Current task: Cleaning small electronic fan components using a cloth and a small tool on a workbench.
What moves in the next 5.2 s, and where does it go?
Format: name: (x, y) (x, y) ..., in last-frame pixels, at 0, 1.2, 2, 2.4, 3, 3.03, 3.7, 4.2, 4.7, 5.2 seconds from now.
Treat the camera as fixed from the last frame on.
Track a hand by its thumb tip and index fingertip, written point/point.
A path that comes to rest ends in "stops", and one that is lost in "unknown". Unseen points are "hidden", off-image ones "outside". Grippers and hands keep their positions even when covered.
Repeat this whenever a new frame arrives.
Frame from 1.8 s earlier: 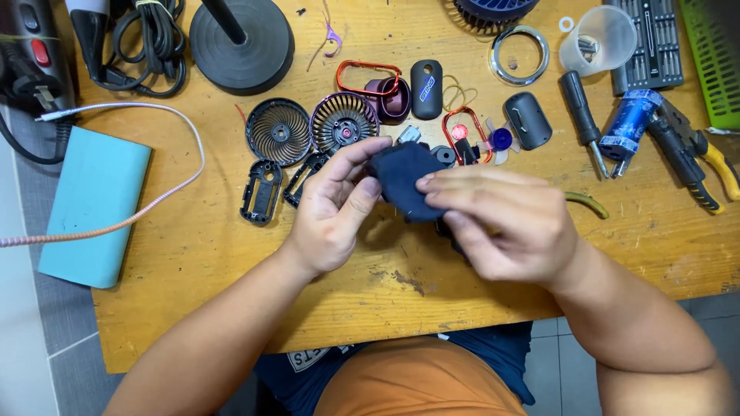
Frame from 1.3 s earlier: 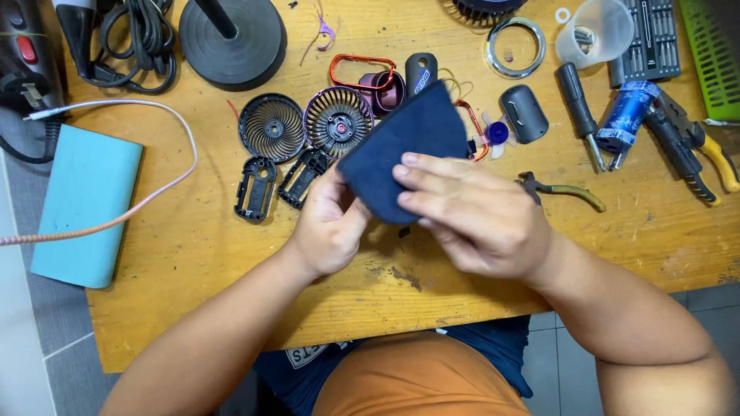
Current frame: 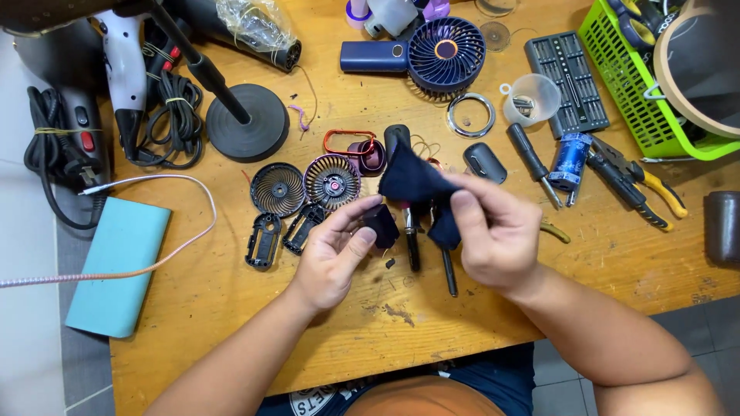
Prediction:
dark navy cleaning cloth: (419, 187) (426, 193) (441, 166) (371, 210) (372, 213) (373, 212) (365, 205) (407, 178) (366, 210) (379, 217)
small black battery module with red and yellow wires: (383, 226) (372, 215) (374, 216) hidden hidden hidden hidden (379, 222) hidden hidden
left hand: (370, 230)/(376, 196) (357, 219)/(366, 188) (363, 222)/(370, 192) (354, 215)/(360, 182) (350, 212)/(357, 180) (351, 213)/(357, 180) (365, 228)/(371, 197) (371, 230)/(369, 191) (380, 253)/(352, 201) (388, 258)/(360, 214)
right hand: (458, 193)/(437, 179) (462, 179)/(439, 174) (481, 178)/(468, 166) (406, 236)/(389, 231) (402, 243)/(384, 231) (408, 234)/(391, 223) (396, 247)/(377, 227) (439, 195)/(426, 178) (399, 246)/(380, 231) (403, 245)/(387, 235)

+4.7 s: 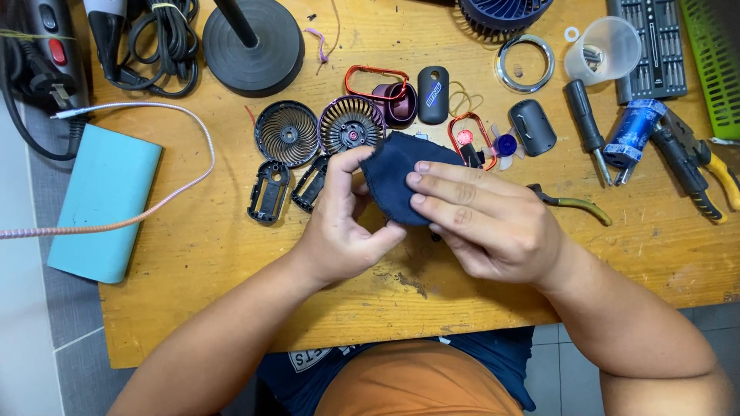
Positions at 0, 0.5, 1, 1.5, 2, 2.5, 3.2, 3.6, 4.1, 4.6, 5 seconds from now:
dark navy cleaning cloth: (399, 173) (411, 182) (424, 188) (458, 160) (475, 216) (441, 225) (443, 205) (473, 174) (424, 185) (414, 210) (421, 216)
small black battery module with red and yellow wires: hidden hidden hidden (483, 156) (480, 144) (437, 160) (441, 153) hidden hidden hidden (407, 177)
left hand: (403, 222)/(378, 158) (411, 228)/(386, 175) (424, 230)/(398, 194) (405, 213)/(383, 163) (389, 213)/(405, 192) (399, 227)/(416, 212) (444, 195)/(445, 143) (484, 134)/(480, 142) (438, 157)/(435, 152) (400, 181)/(410, 152) (393, 194)/(397, 165)
right hand: (435, 220)/(414, 201) (436, 218)/(418, 204) (436, 221)/(431, 185) (475, 183)/(489, 135) (509, 154)/(451, 151) (454, 192)/(430, 185) (465, 186)/(448, 168) (313, 379)/(327, 373) (388, 330)/(392, 313) (425, 196)/(423, 167) (437, 192)/(430, 193)

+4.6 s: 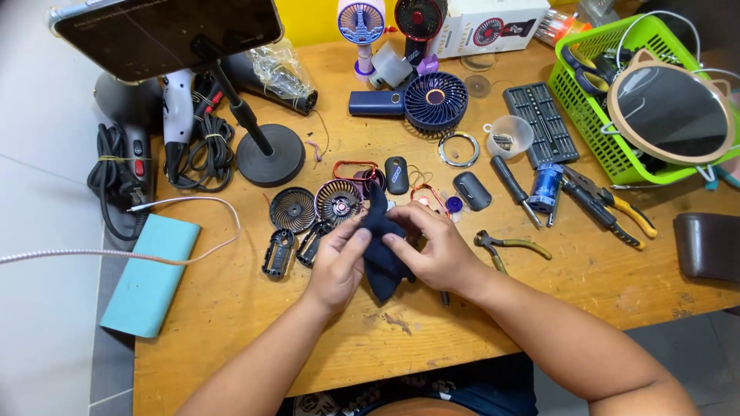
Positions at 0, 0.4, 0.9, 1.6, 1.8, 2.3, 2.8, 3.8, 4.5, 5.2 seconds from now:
dark navy cleaning cloth: (383, 248) (389, 253) (387, 257) (392, 249) (393, 253) (387, 246) (389, 256) (391, 261) (387, 253) (389, 253)
small black battery module with red and yellow wires: hidden (376, 226) (371, 232) (380, 238) (378, 237) (375, 237) (377, 237) (382, 236) (387, 239) (391, 242)
left hand: (371, 228)/(377, 209) (369, 241)/(370, 220) (375, 252)/(376, 230) (382, 257)/(381, 235) (381, 252)/(379, 232) (377, 253)/(380, 234) (377, 254)/(380, 226) (393, 275)/(378, 223) (395, 273)/(366, 218) (393, 269)/(360, 218)
right hand: (388, 236)/(385, 216) (395, 231)/(391, 233) (391, 242)/(393, 235) (399, 236)/(390, 228) (399, 239)/(391, 232) (396, 243)/(389, 230) (394, 240)/(390, 228) (396, 238)/(390, 234) (386, 260)/(388, 231) (388, 258)/(383, 232)

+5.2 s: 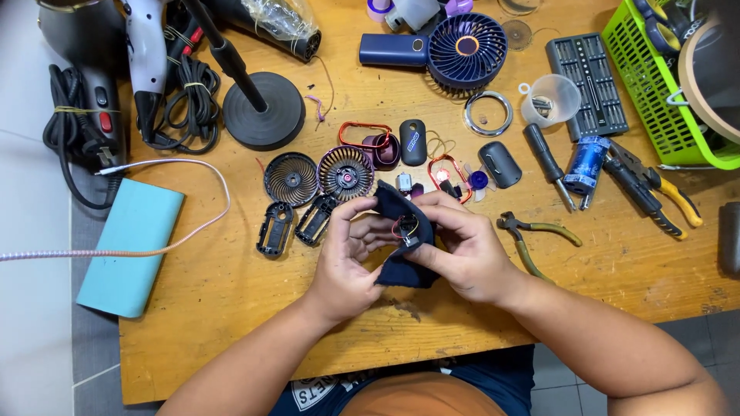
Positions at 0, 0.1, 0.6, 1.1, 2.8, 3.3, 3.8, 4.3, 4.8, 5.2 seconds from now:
dark navy cleaning cloth: (405, 240) (408, 239) (409, 230) (422, 210) (373, 235) (384, 236) (398, 236) (405, 242) (404, 235) (395, 241)
small black battery module with red and yellow wires: (408, 229) (411, 229) (410, 233) hidden hidden hidden hidden (386, 240) stops
left hand: (408, 259)/(371, 197) (409, 260)/(372, 197) (402, 258)/(372, 211) (397, 250)/(396, 215) (365, 271)/(368, 229) unknown
right hand: (404, 247)/(399, 216) (406, 244)/(401, 214) (411, 244)/(404, 217) (429, 211)/(418, 209) (421, 245)/(402, 236) (410, 226)/(393, 206) (415, 263)/(396, 244) (406, 250)/(412, 244) (403, 259)/(400, 226) (416, 248)/(393, 235)

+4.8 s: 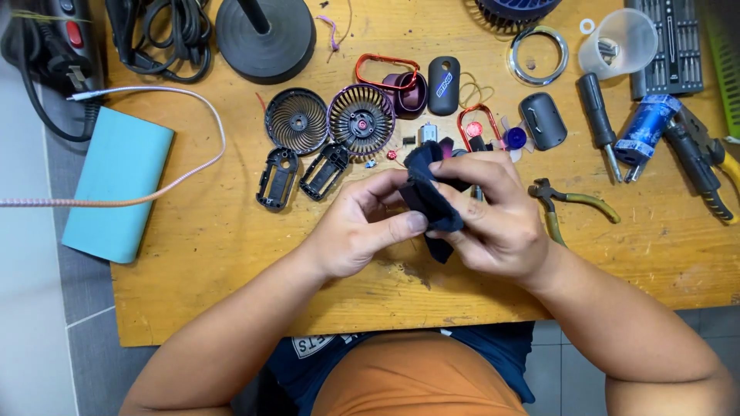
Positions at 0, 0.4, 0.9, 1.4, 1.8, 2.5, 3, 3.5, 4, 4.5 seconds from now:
dark navy cleaning cloth: (432, 196) (420, 203) (422, 198) (424, 203) (410, 192) (429, 204) (436, 179) (432, 170) (456, 208) (456, 201)
small black battery module with red and yellow wires: (413, 200) (410, 194) (407, 187) hidden hidden hidden (413, 177) (438, 191) (463, 157) (463, 150)
left hand: (426, 219)/(433, 181) (419, 208)/(426, 175) (426, 215)/(429, 180) (425, 209)/(425, 179) (413, 205)/(424, 167) (421, 205)/(433, 164) (410, 197)/(410, 152) (419, 206)/(425, 168) (397, 194)/(412, 160) (80, 40)/outside
right hand: (429, 225)/(429, 186) (444, 213)/(420, 196) (439, 205)/(416, 187) (453, 209)/(424, 194) (443, 202)/(420, 190) (442, 188)/(433, 158) (443, 182)/(422, 178) (436, 214)/(441, 176) (490, 165)/(471, 135) (499, 165)/(489, 137)

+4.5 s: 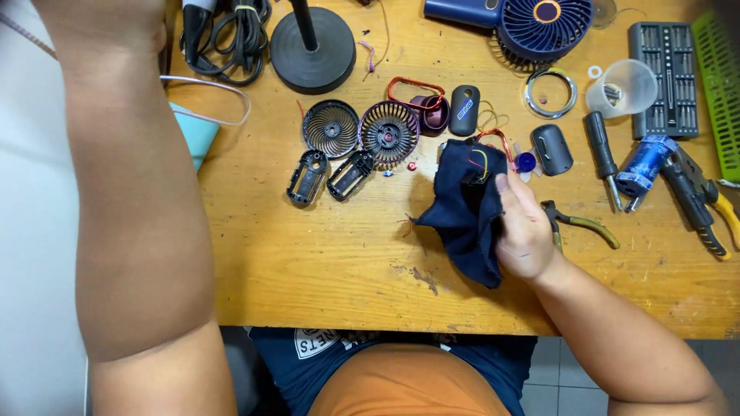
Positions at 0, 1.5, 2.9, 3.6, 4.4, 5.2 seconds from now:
dark navy cleaning cloth: (465, 217) (470, 217) (445, 213) (425, 215) (426, 215) (412, 236)
small black battery module with red and yellow wires: (475, 171) (491, 172) (424, 192) (417, 177) (420, 180) hidden
left hand: (193, 38)/outside (207, 4)/outside (445, 216)/(427, 194) (419, 194)/(427, 184) (427, 194)/(429, 176) (420, 190)/(431, 188)
right hand: (507, 188)/(500, 161) (502, 183)/(462, 169) (466, 195)/(441, 192) (442, 217)/(418, 190) (444, 216)/(442, 210) (439, 216)/(432, 189)

